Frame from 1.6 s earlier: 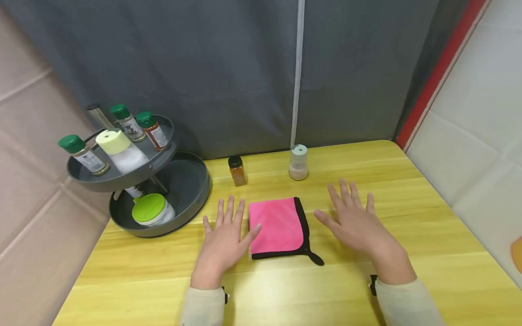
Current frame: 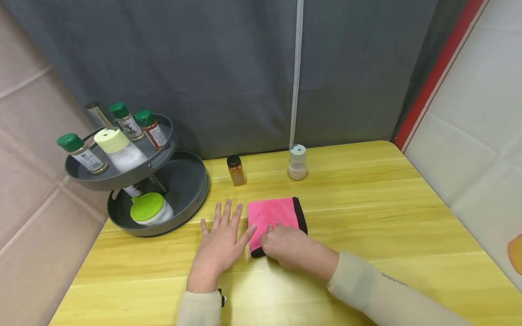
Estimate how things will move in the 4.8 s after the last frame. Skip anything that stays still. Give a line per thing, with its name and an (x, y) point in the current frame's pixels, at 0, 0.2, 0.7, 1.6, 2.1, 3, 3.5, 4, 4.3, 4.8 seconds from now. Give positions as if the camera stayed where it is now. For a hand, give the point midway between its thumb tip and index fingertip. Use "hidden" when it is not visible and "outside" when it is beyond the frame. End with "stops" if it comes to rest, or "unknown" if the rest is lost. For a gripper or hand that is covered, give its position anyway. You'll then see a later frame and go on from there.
pink cloth with black trim: (276, 222) (275, 221) (272, 214) (273, 214) (286, 202) (321, 198) (321, 201) (321, 203) (321, 202) (318, 199)
left hand: (247, 217) (246, 217) (246, 218) (249, 221) (250, 219) (242, 189) (233, 168) (237, 170) (238, 165) (241, 163)
right hand: (269, 249) (268, 248) (273, 233) (276, 225) (292, 198) (328, 194) (328, 196) (329, 198) (328, 198) (325, 194)

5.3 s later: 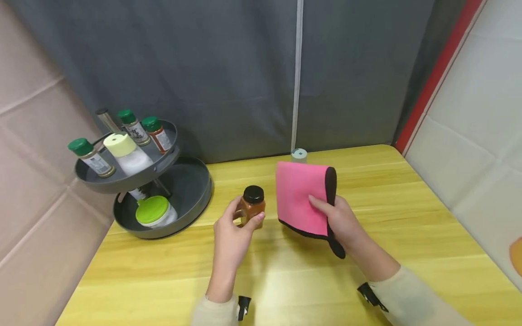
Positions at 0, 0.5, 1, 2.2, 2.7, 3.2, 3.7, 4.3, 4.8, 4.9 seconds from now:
pink cloth with black trim: (304, 200) (268, 195) (268, 201) (285, 198) (272, 198) (287, 190) (286, 198) (288, 224) (295, 200) (296, 192)
orange spice jar with black lid: (254, 206) hidden hidden (263, 207) (269, 204) (274, 200) (269, 198) (266, 201) (274, 205) (274, 205)
left hand: (257, 204) (267, 218) (260, 223) (268, 208) (268, 219) (282, 205) (276, 198) (269, 196) (277, 201) (279, 202)
right hand: (307, 196) (274, 203) (274, 211) (281, 210) (272, 204) (283, 192) (281, 212) (284, 230) (287, 200) (288, 198)

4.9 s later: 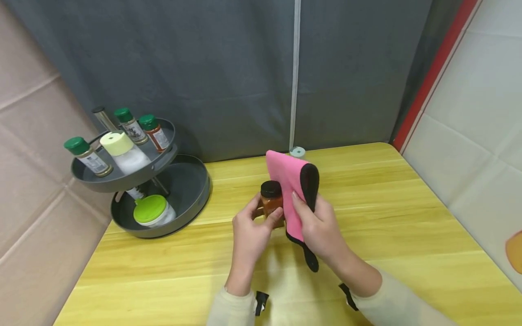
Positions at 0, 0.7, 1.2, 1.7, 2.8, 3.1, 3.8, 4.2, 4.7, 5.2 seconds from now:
pink cloth with black trim: (294, 190) (289, 221) (296, 196) (288, 213) (296, 200) (299, 217) (297, 198) (299, 222) (303, 193) (297, 227)
right hand: (286, 196) (286, 227) (289, 199) (285, 224) (288, 209) (292, 223) (290, 207) (293, 220) (295, 207) (292, 224)

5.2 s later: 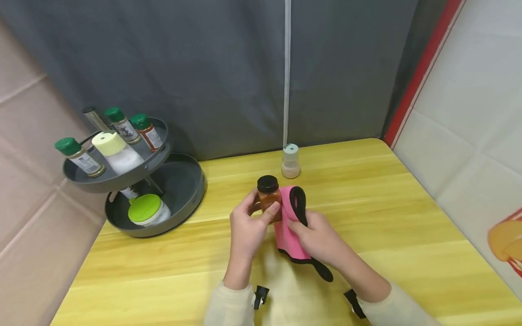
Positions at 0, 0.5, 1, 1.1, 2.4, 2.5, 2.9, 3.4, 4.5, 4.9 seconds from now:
pink cloth with black trim: (290, 223) (291, 187) (281, 215) (281, 214) (291, 192) (292, 184) (286, 214) (288, 187) (290, 198) (280, 228)
orange spice jar with black lid: (270, 198) (267, 200) (258, 196) (260, 196) (268, 196) (270, 197) (265, 196) (264, 195) (269, 201) (261, 199)
left hand: (272, 194) (271, 197) (261, 192) (263, 192) (272, 192) (273, 193) (268, 192) (268, 192) (271, 198) (263, 195)
right hand: (285, 221) (286, 196) (275, 214) (277, 214) (286, 198) (284, 195) (281, 215) (282, 193) (283, 210) (275, 229)

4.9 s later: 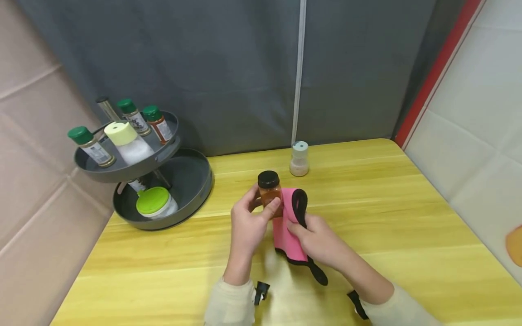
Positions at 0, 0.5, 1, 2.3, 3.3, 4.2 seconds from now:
pink cloth with black trim: (290, 224) (297, 187) (294, 212) (290, 220) stops
right hand: (285, 224) (291, 194) (286, 214) (288, 216) (290, 213) (287, 217)

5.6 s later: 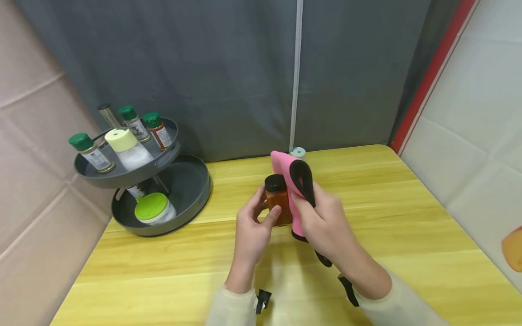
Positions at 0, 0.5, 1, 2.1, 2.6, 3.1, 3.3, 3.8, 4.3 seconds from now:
pink cloth with black trim: (297, 187) (289, 224) (296, 190) (300, 193) (295, 227) (301, 196) (298, 213) (294, 236) (308, 188)
orange spice jar with black lid: (278, 200) (270, 196) (277, 199) (280, 201) (276, 197) (282, 203) (277, 200) (260, 199) (287, 205)
left hand: (276, 193) (267, 189) (276, 193) (278, 193) (274, 191) (280, 195) (274, 193) (262, 193) (291, 201)
right hand: (290, 192) (286, 227) (291, 197) (294, 199) (292, 229) (293, 203) (290, 217) (291, 233) (305, 199)

